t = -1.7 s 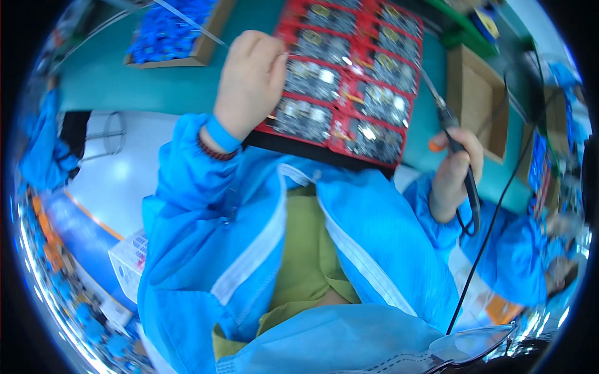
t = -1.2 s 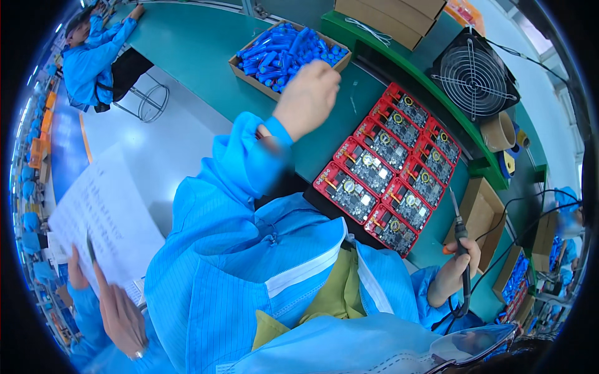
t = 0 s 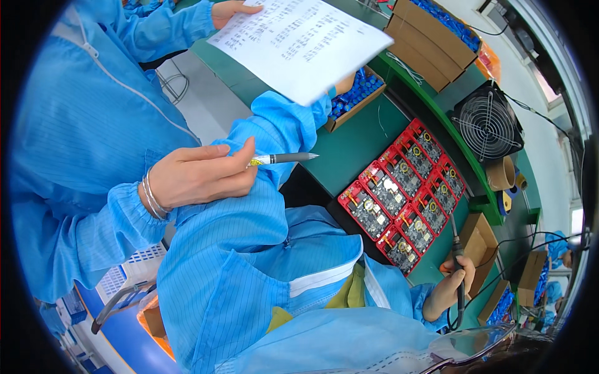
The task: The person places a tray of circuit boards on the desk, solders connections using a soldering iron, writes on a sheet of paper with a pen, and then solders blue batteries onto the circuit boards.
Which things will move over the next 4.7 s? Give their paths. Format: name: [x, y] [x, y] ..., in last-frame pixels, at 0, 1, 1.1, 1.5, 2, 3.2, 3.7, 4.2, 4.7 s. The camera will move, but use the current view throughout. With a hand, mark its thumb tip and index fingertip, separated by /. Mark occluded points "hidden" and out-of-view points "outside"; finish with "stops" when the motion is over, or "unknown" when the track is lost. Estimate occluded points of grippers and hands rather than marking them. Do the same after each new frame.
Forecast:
soldering iron: [458, 252] [475, 279] [476, 279] [482, 266] [484, 253] [494, 257] [535, 218] [520, 182] [521, 182]
blue battery: hidden hidden hidden hidden hidden [343, 59] [248, 51] [320, 101] [320, 101]
left hand: [237, 119]/[258, 116] [348, 125]/[369, 133] [337, 95]/[362, 97] [290, 142]/[301, 127] [316, 125]/[316, 101] [321, 97]/[342, 102] [297, 128]/[310, 115] [314, 180]/[340, 174] [273, 136]/[276, 142]
right hand: [464, 270]/[458, 258] [471, 295]/[470, 281] [472, 294]/[472, 282] [483, 279]/[482, 267] [487, 266]/[485, 255] [498, 270]/[495, 259] [542, 220]/[539, 210] [531, 186]/[526, 182] [461, 233]/[459, 223]

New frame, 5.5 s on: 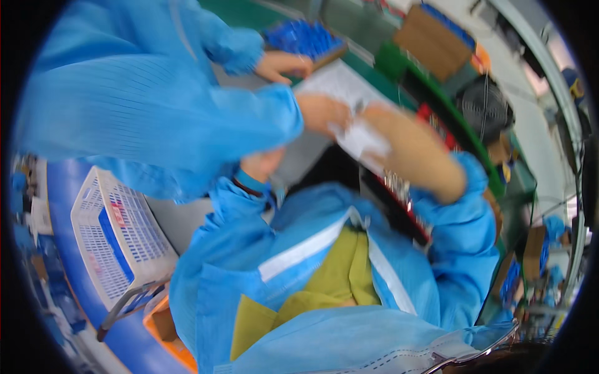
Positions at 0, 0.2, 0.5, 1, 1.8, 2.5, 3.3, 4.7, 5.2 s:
pen with gray grip: [400, 96] [400, 96] [400, 96] [400, 96] [400, 96] [347, 93] [428, 74] [380, 72] [378, 70]
handwritten sheet of paper: [348, 103] [348, 103] [348, 103] [348, 103] [348, 103] [322, 106] [324, 113] [324, 107] [324, 107]
left hand: [254, 114]/[270, 105] [297, 128]/[301, 121] [355, 136]/[360, 136] [339, 120]/[346, 124] [330, 153]/[338, 148] [336, 149]/[343, 136] [369, 144]/[373, 128] [361, 117]/[361, 95] [362, 117]/[361, 95]
right hand: [373, 152]/[367, 122] [424, 104]/[423, 93] [381, 104]/[378, 98] [378, 90]/[372, 86] [370, 113]/[368, 108] [341, 115]/[335, 107] [444, 73]/[427, 67] [366, 81]/[367, 84] [364, 80]/[367, 84]

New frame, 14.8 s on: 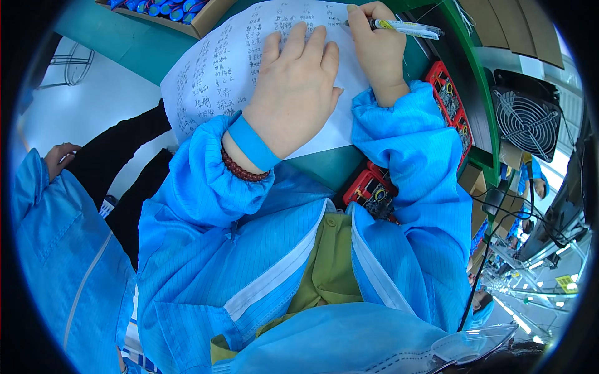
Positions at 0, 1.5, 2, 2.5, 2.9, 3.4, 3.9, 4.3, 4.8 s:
soldering iron: hidden hidden hidden [533, 201] [533, 201] [527, 162] [523, 183] [511, 226] [501, 231]
pen with gray grip: [396, 25] [355, 18] [386, 85] hidden hidden hidden hidden hidden hidden
left hand: [332, 85]/[336, 45] [336, 103]/[342, 65] [333, 191]/[339, 171] [367, 189]/[368, 171] [372, 137]/[364, 109] [381, 128]/[373, 112] [314, 23]/[308, 14] outside outside
right hand: [350, 8]/[355, 20] [367, 11]/[367, 3] [420, 177]/[426, 149] [476, 246]/[487, 237] [522, 195]/[523, 183] [533, 169]/[528, 162] [531, 201]/[530, 189] [512, 245]/[514, 224] [503, 243]/[503, 223]

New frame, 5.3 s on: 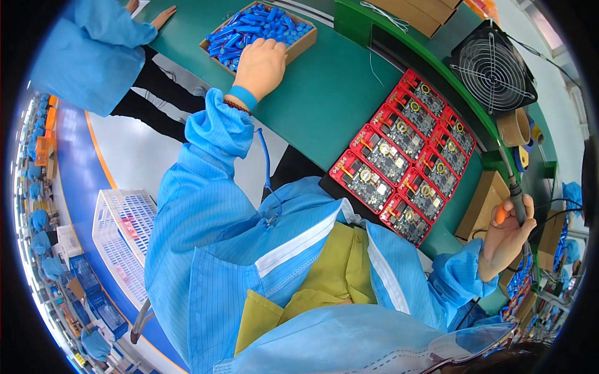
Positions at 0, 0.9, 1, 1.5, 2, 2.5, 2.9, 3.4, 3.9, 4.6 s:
soldering iron: [517, 196] [475, 197] [471, 196] [471, 197] [465, 189] [470, 198] [482, 202] [474, 203] [497, 219] [483, 206]
blue battery: hidden hidden hidden [323, 58] [422, 191] [423, 209] hidden hidden hidden [331, 132]
left hand: [282, 55]/[277, 54] outside [235, 5]/[236, 4] [303, 49]/[316, 42] [427, 174]/[429, 178] [432, 192]/[429, 198] [432, 199]/[429, 200] [439, 202]/[443, 201] [442, 164]/[441, 165] [350, 131]/[348, 130]
right hand: [535, 223]/[524, 196] [481, 224]/[476, 202] [475, 222]/[471, 202] [477, 221]/[471, 200] [428, 201]/[451, 184] [441, 204]/[456, 194] [449, 207]/[464, 199] [443, 205]/[460, 202] [469, 226]/[483, 220] [497, 233]/[491, 215]

